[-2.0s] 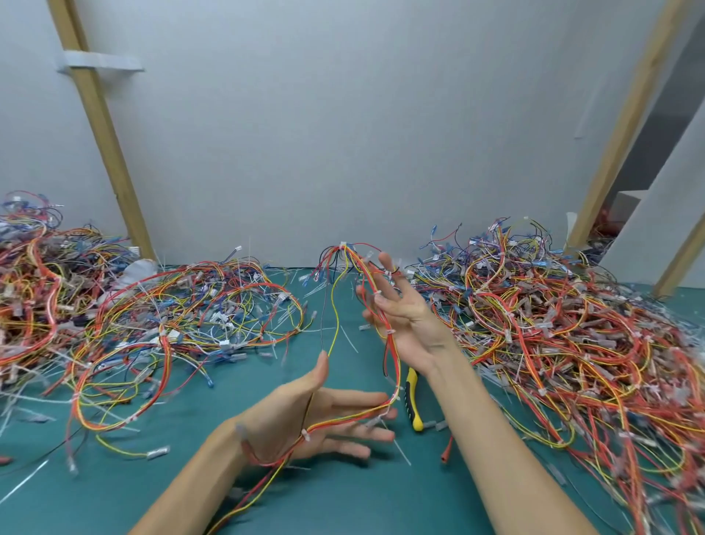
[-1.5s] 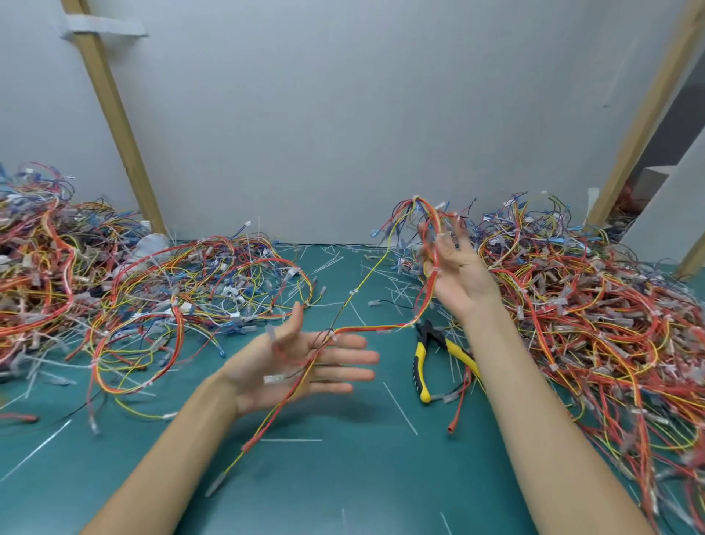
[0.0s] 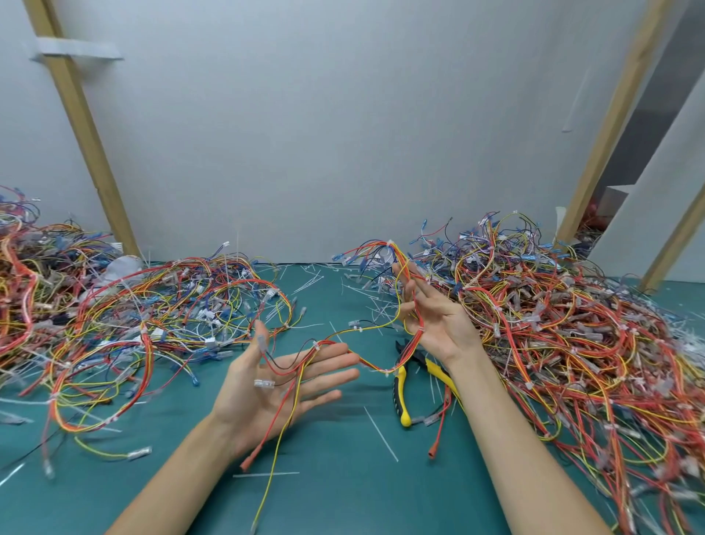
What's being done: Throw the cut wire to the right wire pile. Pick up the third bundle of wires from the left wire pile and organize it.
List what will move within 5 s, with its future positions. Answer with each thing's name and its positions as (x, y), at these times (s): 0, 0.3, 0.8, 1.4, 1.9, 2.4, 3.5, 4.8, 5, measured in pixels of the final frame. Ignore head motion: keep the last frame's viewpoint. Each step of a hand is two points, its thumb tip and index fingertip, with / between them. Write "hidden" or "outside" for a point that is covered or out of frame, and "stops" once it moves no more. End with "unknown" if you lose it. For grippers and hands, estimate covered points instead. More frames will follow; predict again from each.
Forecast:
red and yellow wire harness with trimmed ties: (394, 359) (395, 358) (457, 323) (509, 336) hidden hidden hidden hidden hidden
red and yellow wire harness with long zip ties: (116, 362) (116, 362) (116, 362) (116, 362) (116, 362) (116, 362) (116, 358) (325, 363) (334, 358)
left hand: (267, 319)/(345, 351) (264, 318)/(343, 352) (351, 348)/(402, 370) (360, 381)/(378, 375) (350, 393)/(357, 365) (336, 388)/(335, 357) (137, 313)/(150, 319) (350, 270)/(335, 255) (252, 321)/(246, 353)
right hand: (408, 297)/(398, 268) (407, 302)/(396, 274) (455, 253)/(458, 236) (503, 289)/(502, 264) (437, 275)/(437, 252) (338, 369)/(331, 346) (339, 370)/(332, 349) (318, 358)/(313, 374) (333, 343)/(326, 356)

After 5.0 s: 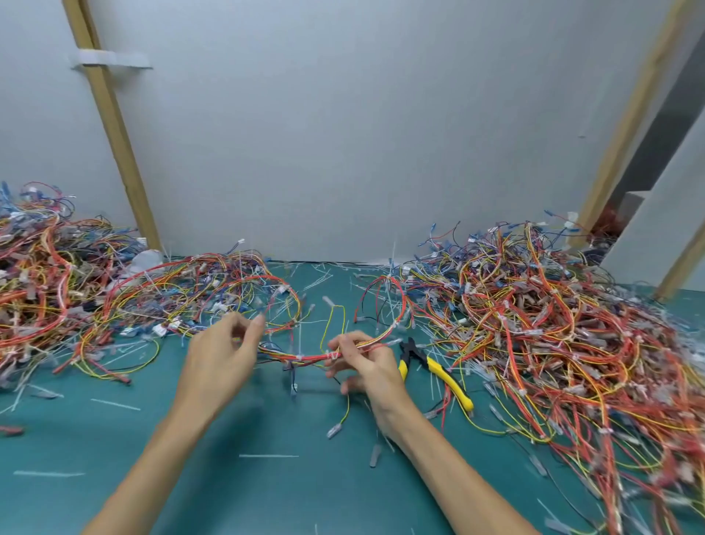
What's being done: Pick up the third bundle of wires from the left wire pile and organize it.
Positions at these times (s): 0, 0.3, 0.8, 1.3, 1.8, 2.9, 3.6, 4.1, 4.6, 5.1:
red and yellow wire harness with long zip ties: (336, 351) (336, 347) (331, 312) (330, 329) (329, 330) (312, 319) (331, 323) (324, 310) (330, 310) (342, 315)
left hand: (261, 313)/(255, 343) (247, 328)/(271, 345) (322, 281)/(322, 251) (336, 334)/(336, 300) (329, 336)/(333, 296) (326, 322)/(298, 278) (312, 310)/(304, 321) (295, 310)/(297, 309) (268, 304)/(286, 290) (329, 336)/(354, 339)
right hand: (335, 337)/(329, 349) (334, 341)/(327, 354) (324, 356)/(320, 358) (323, 357)/(315, 360) (323, 354)/(315, 352) (346, 317)/(332, 326) (340, 311)/(336, 308) (331, 289)/(323, 288) (339, 285)/(329, 285) (354, 279)/(341, 274)

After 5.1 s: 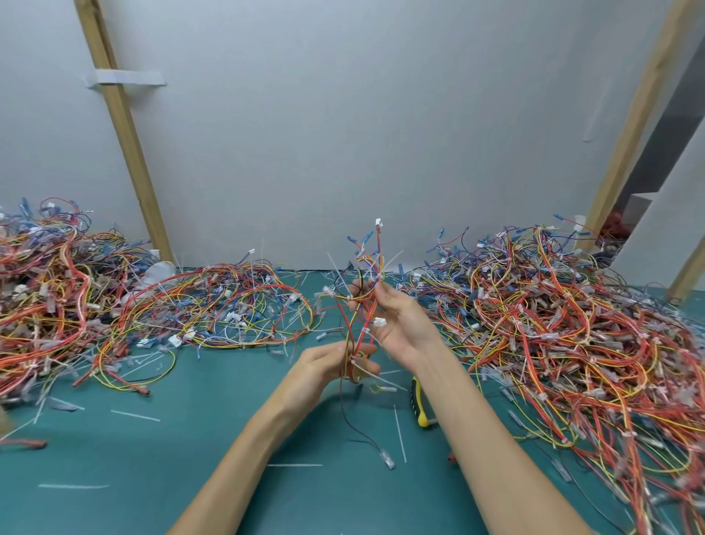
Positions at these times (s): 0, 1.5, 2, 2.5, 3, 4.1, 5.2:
red and yellow wire harness with long zip ties: (359, 322) (382, 336) (373, 337) (369, 327) (357, 369) (369, 388) (379, 416)
left hand: (347, 344)/(371, 346) (368, 346)/(390, 336) (375, 371)/(383, 313) (367, 313)/(363, 278) (337, 331)/(327, 304) (335, 329)/(327, 299) (385, 420)/(421, 374)
right hand: (369, 286)/(356, 282) (386, 279)/(381, 276) (390, 274)/(376, 284) (397, 328)/(365, 349) (365, 382)/(346, 372) (369, 391)/(345, 374) (421, 321)/(395, 334)

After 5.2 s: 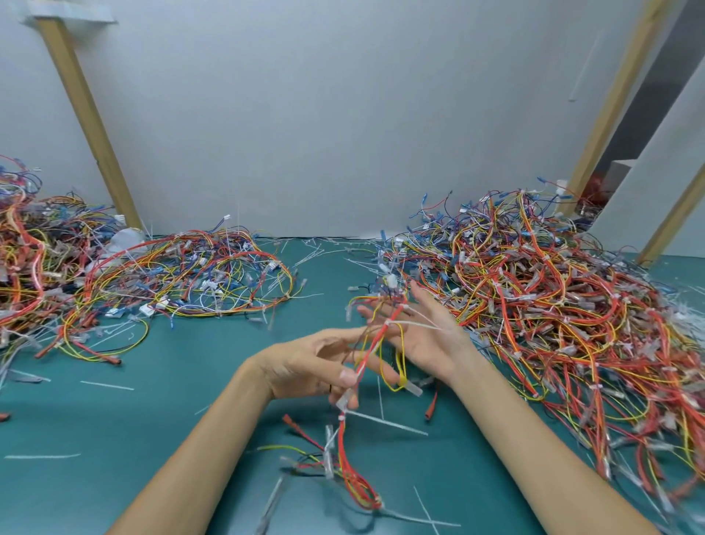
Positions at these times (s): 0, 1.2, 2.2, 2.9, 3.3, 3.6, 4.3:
left hand: (363, 380)/(400, 335) (350, 295)/(351, 299) (315, 290)/(325, 286) (303, 286)/(264, 308) (301, 293)/(276, 307) (290, 295)/(277, 307) (272, 292)/(271, 299)
right hand: (401, 284)/(375, 297) (368, 307)/(361, 279) (366, 316)/(356, 287) (366, 313)/(357, 281) (367, 315)/(357, 286) (367, 313)/(359, 285) (374, 305)/(365, 281)

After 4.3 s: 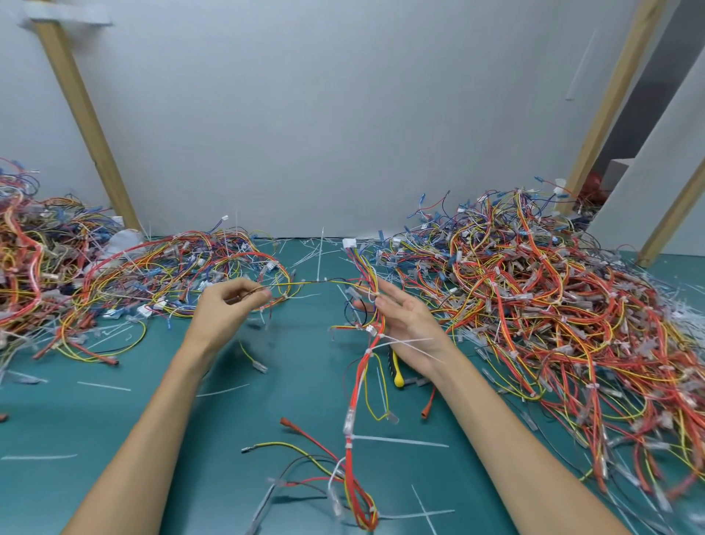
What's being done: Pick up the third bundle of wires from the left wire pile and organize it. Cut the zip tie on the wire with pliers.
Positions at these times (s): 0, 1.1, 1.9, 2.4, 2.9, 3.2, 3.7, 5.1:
red and yellow wire harness with long zip ties: (361, 366) (354, 327) (332, 342) (270, 371) (266, 383) (265, 382) (262, 383) (250, 382)
yellow and black cutting pliers: (398, 371) (398, 371) (398, 371) (398, 371) (398, 371) (398, 371) (398, 371) (387, 309)
left hand: (268, 292)/(267, 300) (370, 337)/(352, 315) (329, 330)/(316, 260) (352, 346)/(356, 331) (356, 333)/(353, 324) (350, 327)/(341, 347) (342, 322)/(334, 345) (341, 328)/(339, 345)
right hand: (371, 305)/(362, 281) (359, 306)/(376, 269) (362, 328)/(367, 300) (367, 305)/(366, 308) (366, 305)/(347, 306) (356, 303)/(359, 324) (413, 294)/(415, 319) (400, 317)/(409, 307)

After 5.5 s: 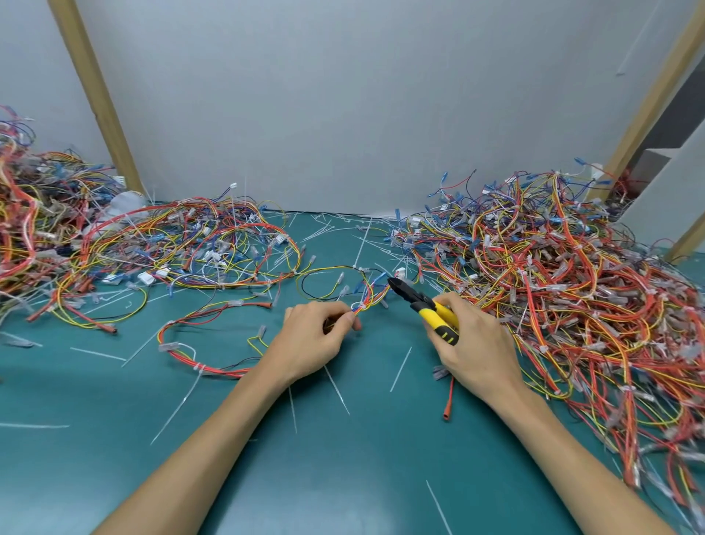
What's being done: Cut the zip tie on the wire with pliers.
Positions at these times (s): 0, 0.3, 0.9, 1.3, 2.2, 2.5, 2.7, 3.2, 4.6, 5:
yellow and black cutting pliers: (426, 309) (429, 312) (418, 319) (404, 323) (399, 321) (396, 320) (398, 320) (393, 326) (409, 336) (410, 338)
left hand: (350, 310)/(357, 329) (355, 313)/(359, 329) (353, 314)/(358, 331) (357, 317)/(355, 335) (357, 316)/(354, 332) (356, 314)/(362, 329) (355, 314)/(361, 329) (358, 320)/(360, 332) (363, 322)/(365, 336) (363, 322)/(364, 334)
right hand: (423, 324)/(431, 310) (433, 334)/(434, 309) (442, 359)/(430, 306) (427, 347)/(418, 310) (418, 349)/(412, 312) (415, 347)/(411, 311) (414, 347)/(409, 310) (415, 349)/(406, 314) (421, 347)/(424, 338) (419, 347)/(420, 332)

